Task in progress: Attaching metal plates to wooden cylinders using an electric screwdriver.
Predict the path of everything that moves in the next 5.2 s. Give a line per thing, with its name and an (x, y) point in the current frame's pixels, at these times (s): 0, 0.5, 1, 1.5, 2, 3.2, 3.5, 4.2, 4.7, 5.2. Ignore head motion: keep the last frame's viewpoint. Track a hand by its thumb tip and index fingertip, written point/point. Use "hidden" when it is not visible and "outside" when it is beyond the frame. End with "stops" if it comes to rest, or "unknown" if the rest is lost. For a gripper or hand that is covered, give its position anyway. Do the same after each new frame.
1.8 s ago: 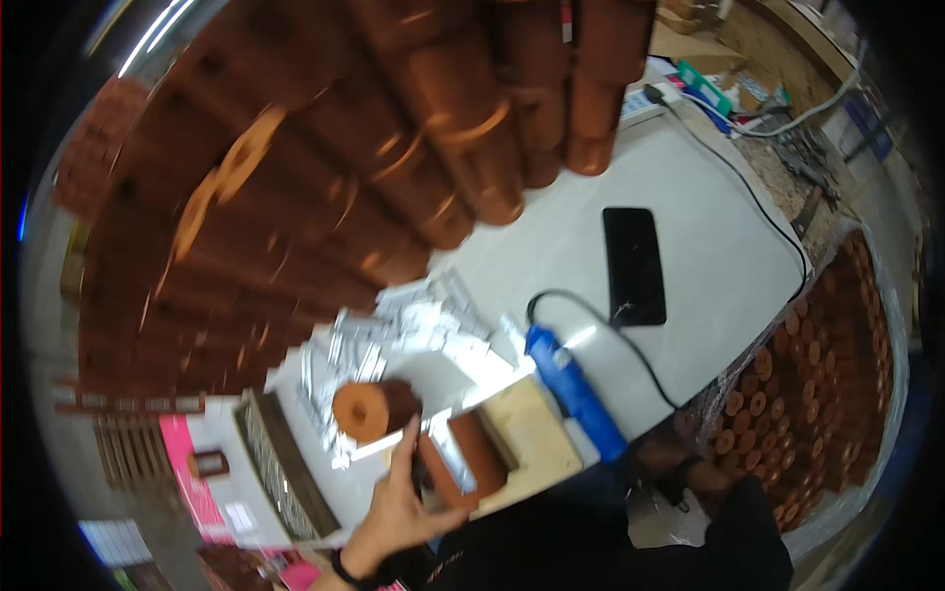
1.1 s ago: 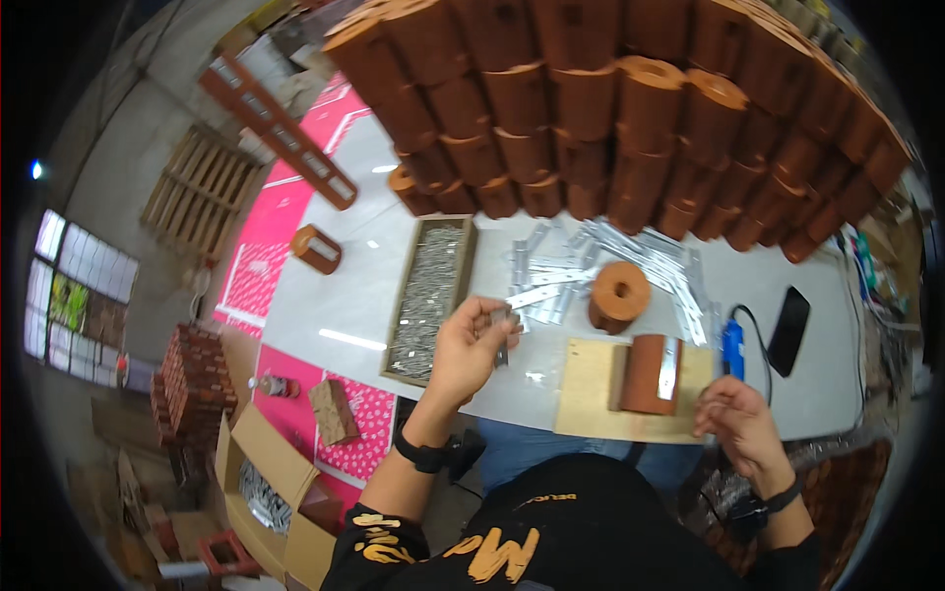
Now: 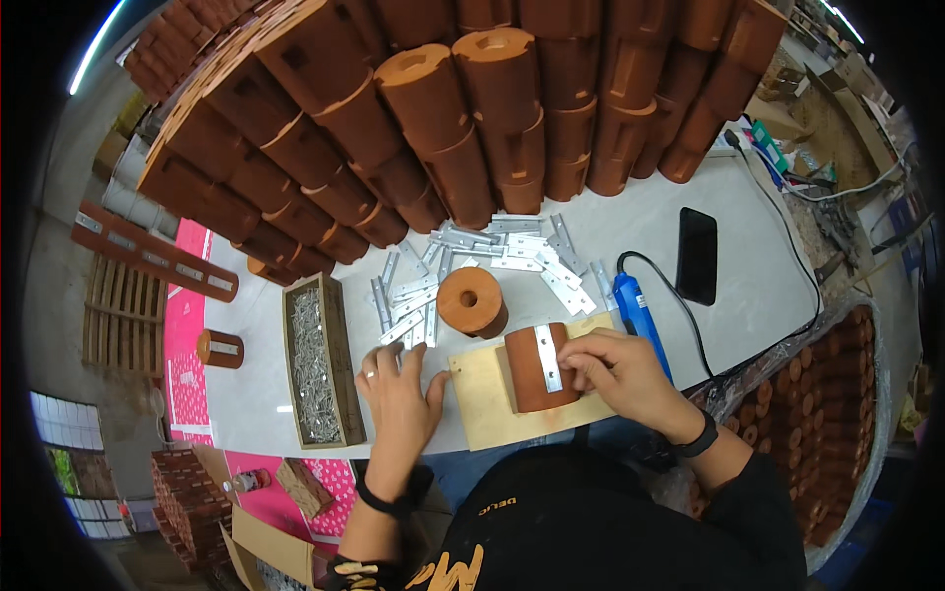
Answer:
blue electric screwdriver: (641, 325) (641, 325) (698, 340) (688, 271) (698, 267) (677, 271) (668, 268) (667, 258) (655, 277) (635, 282)
flat metal plate with holes: (422, 383) (385, 379) stops
small screw: hidden hidden (527, 377) (543, 355) (554, 355) (539, 343) (540, 342) (541, 341) (531, 341) hidden
left hand: (438, 367)/(417, 341) (542, 389)/(538, 381) (526, 385)/(520, 375) (543, 375)/(535, 365) (547, 369)/(540, 361) (559, 363)/(549, 334) (556, 363)/(548, 335) (556, 361)/(548, 334) (554, 349)/(546, 336) (551, 350)/(547, 337)
right hand: (570, 361)/(568, 358) (576, 379)/(582, 351) (664, 365)/(676, 326) (714, 229)/(713, 187) (716, 216)/(717, 186) (617, 263)/(650, 212) (607, 263)/(638, 216) (606, 251)/(631, 211) (578, 281)/(627, 232) (545, 289)/(582, 268)

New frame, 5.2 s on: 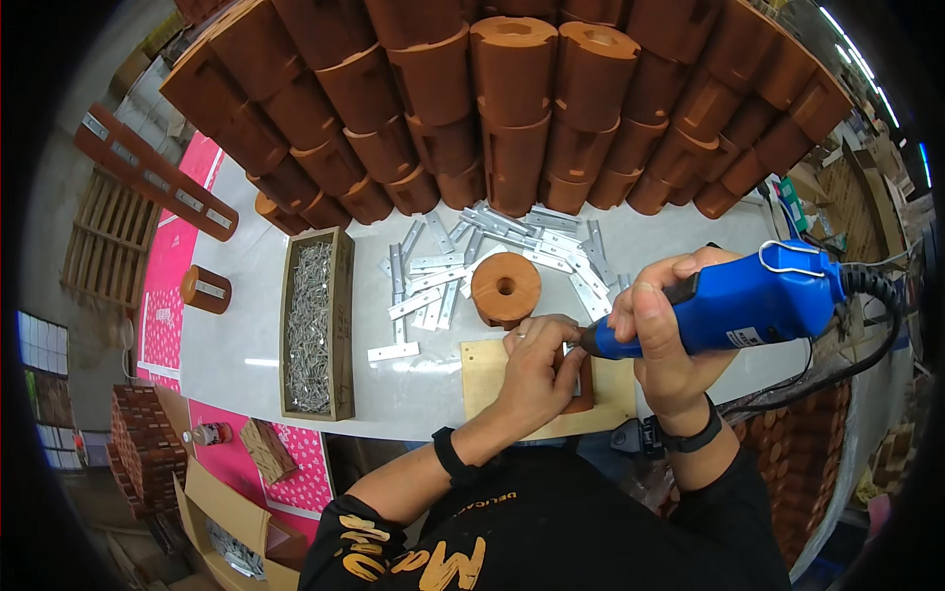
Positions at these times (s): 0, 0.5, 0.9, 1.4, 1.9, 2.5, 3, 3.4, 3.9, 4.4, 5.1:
brown wooden cylinder with metal plates: (571, 377) (573, 376) (565, 370) (585, 415) (582, 407) (575, 388) (575, 370) (538, 363) (473, 273) (361, 23) (563, 180)
blue electric screwdriver: (718, 307) (707, 293) (716, 320) (748, 383) (749, 384) (725, 373) (686, 358) (674, 353) (678, 345) (673, 329) (658, 374)
left hand: (575, 354)/(576, 340) (580, 358)/(579, 333) (581, 363)/(549, 313) (581, 449)/(567, 366) (565, 433)/(566, 396) (556, 416)/(551, 372) (561, 396)/(540, 340) (539, 378)/(489, 313) (516, 300)/(467, 189) outside (544, 252)/(498, 125)
right hand: (624, 293)/(664, 282) (610, 290)/(652, 274) (647, 322)/(697, 259) (742, 371)/(768, 339) (736, 377)/(762, 344) (679, 367)/(713, 339) (628, 356)/(664, 326) (616, 343)/(652, 322) (638, 330)/(659, 320) (638, 318)/(662, 304) (604, 372)/(643, 347)

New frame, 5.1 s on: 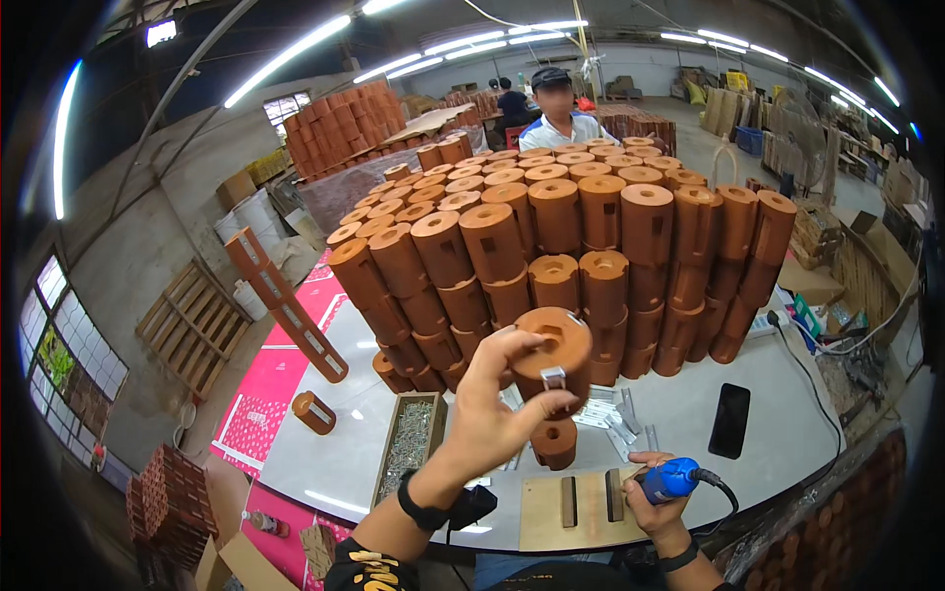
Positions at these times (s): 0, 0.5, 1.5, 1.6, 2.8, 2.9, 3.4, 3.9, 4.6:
brown wooden cylinder with metal plates: (551, 359) (532, 379) (475, 318) (473, 317) (594, 484) stops
blue electric screwdriver: (666, 482) (665, 494) (660, 477) (660, 476) (701, 460) (699, 461) (699, 464) (704, 452) (716, 441)
left hand: (562, 395)/(536, 337) (534, 416)/(542, 396) (448, 319)/(442, 303) (449, 313)/(444, 298) (594, 477)/(579, 456) (581, 476)/(569, 457) (469, 446)/(461, 427) (396, 456)/(390, 456) (536, 488)/(542, 484)
right hand: (624, 486)/(652, 464) (625, 494)/(652, 471) (625, 479)/(653, 457) (624, 478)/(649, 457) (669, 457)/(692, 440) (667, 459)/(689, 442) (666, 460)/(688, 442) (669, 451)/(693, 432) (690, 439)/(709, 416)

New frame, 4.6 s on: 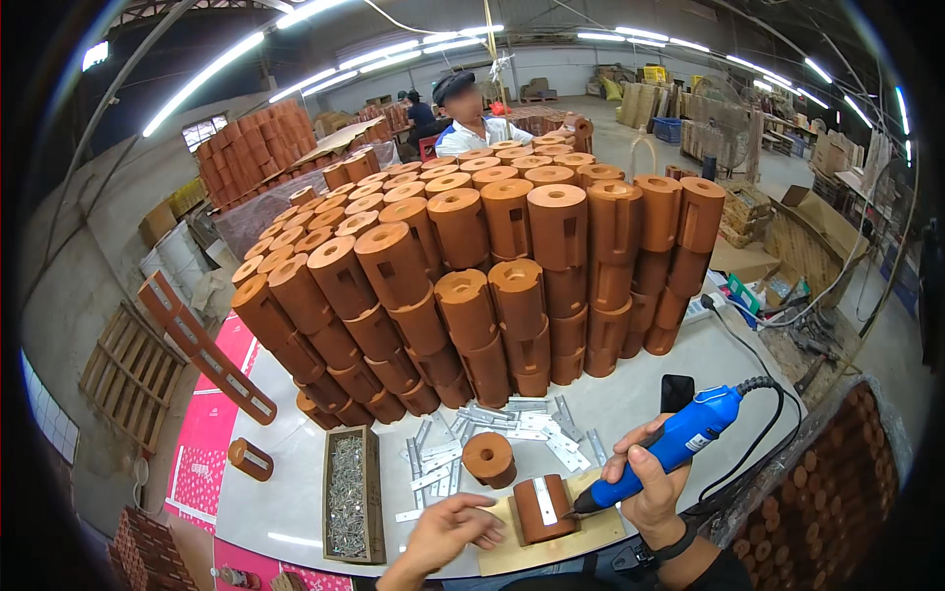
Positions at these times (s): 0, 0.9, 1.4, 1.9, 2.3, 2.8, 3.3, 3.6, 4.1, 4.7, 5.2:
blue electric screwdriver: (664, 449) (646, 452) (649, 453) (640, 441) (629, 442) (625, 433) (622, 455) (622, 464) (611, 463) (605, 465) (597, 474)
small screw: hidden (545, 535) (554, 542) (556, 536) (540, 533) (543, 505) (529, 505) (544, 511) (519, 504) hidden hidden
left hand: (482, 517)/(488, 512) (535, 543)/(534, 544) (548, 548)/(543, 545) (557, 544)/(548, 544) (540, 535)/(534, 533) (560, 535)/(553, 505) unknown
right hand: (634, 452)/(653, 424) (622, 452)/(635, 423) (636, 449)/(643, 423) (626, 435)/(635, 412) (589, 448)/(602, 423) (572, 446)/(590, 406) (560, 472)/(582, 436) (556, 487)/(579, 445) (555, 477)/(575, 449) (547, 481)/(569, 454) (536, 492)/(559, 464)

